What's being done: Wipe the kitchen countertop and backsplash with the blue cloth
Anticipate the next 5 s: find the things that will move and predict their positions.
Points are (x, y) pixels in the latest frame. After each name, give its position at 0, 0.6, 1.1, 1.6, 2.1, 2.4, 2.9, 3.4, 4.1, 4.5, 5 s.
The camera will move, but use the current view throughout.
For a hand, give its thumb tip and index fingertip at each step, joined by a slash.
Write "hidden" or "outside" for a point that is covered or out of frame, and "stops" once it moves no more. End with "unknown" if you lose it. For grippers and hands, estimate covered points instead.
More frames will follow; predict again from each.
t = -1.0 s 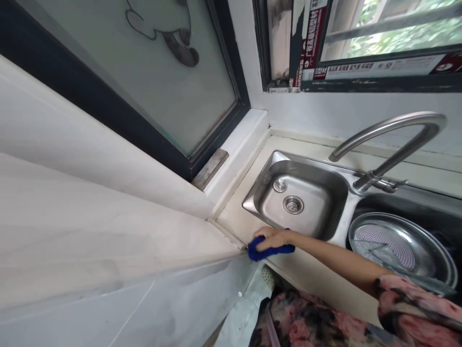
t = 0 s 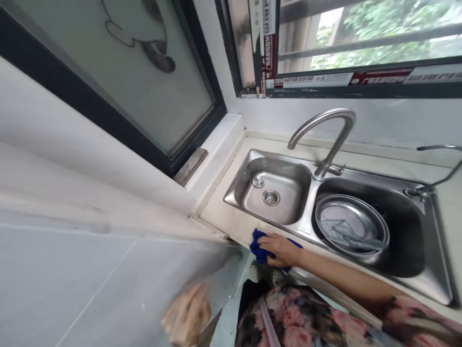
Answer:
blue cloth: (264, 248) (248, 241) (238, 236) (239, 234) (238, 236) (252, 237) (243, 246) (245, 244) (255, 250) stops
left hand: (191, 294)/(204, 290) (223, 283)/(234, 282) (212, 305)/(224, 301) (219, 287)/(230, 284) (220, 285)/(230, 282) (219, 288)/(229, 283) (221, 287)/(231, 283) (221, 289)/(231, 284) (238, 243)/(242, 246) stops
right hand: (269, 258)/(260, 255) (242, 243)/(239, 236) (238, 240)/(231, 236) (241, 245)/(235, 238) (238, 243)/(231, 241) (246, 231)/(241, 225) (232, 236)/(228, 232) (229, 230)/(226, 230) (240, 234)/(237, 233) (234, 233)/(235, 232) (230, 235)/(230, 234)

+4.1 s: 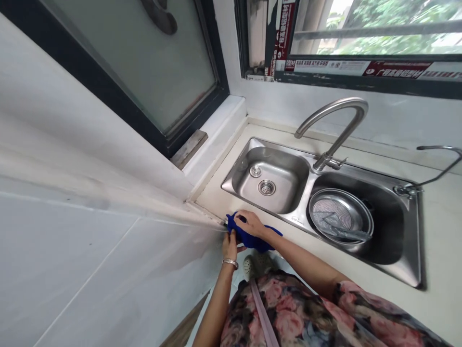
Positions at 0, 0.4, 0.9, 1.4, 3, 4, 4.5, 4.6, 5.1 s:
blue cloth: (250, 236) (247, 236) (248, 236) (247, 235) (243, 236) (247, 238) (244, 237) (239, 233) (244, 235)
left hand: (233, 229)/(236, 232) (232, 231)/(234, 235) (230, 231)/(234, 233) (229, 233)/(234, 230) (227, 228)/(229, 228) (248, 229)/(238, 224) unknown
right hand: (236, 220)/(232, 219) (230, 219)/(231, 218) (226, 222)/(225, 221) (225, 218)/(224, 217) (223, 218)/(224, 218) (223, 216)/(221, 216) (222, 216)/(221, 217) (222, 216)/(221, 217) (219, 214)/(217, 216)

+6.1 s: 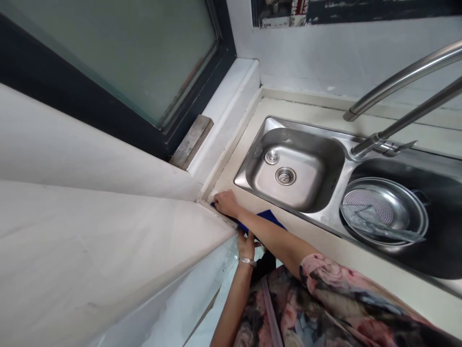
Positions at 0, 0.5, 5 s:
blue cloth: (254, 224) (258, 228) (284, 239)
right hand: (218, 203)/(216, 205) (233, 212)/(230, 214) (247, 225)/(245, 225)

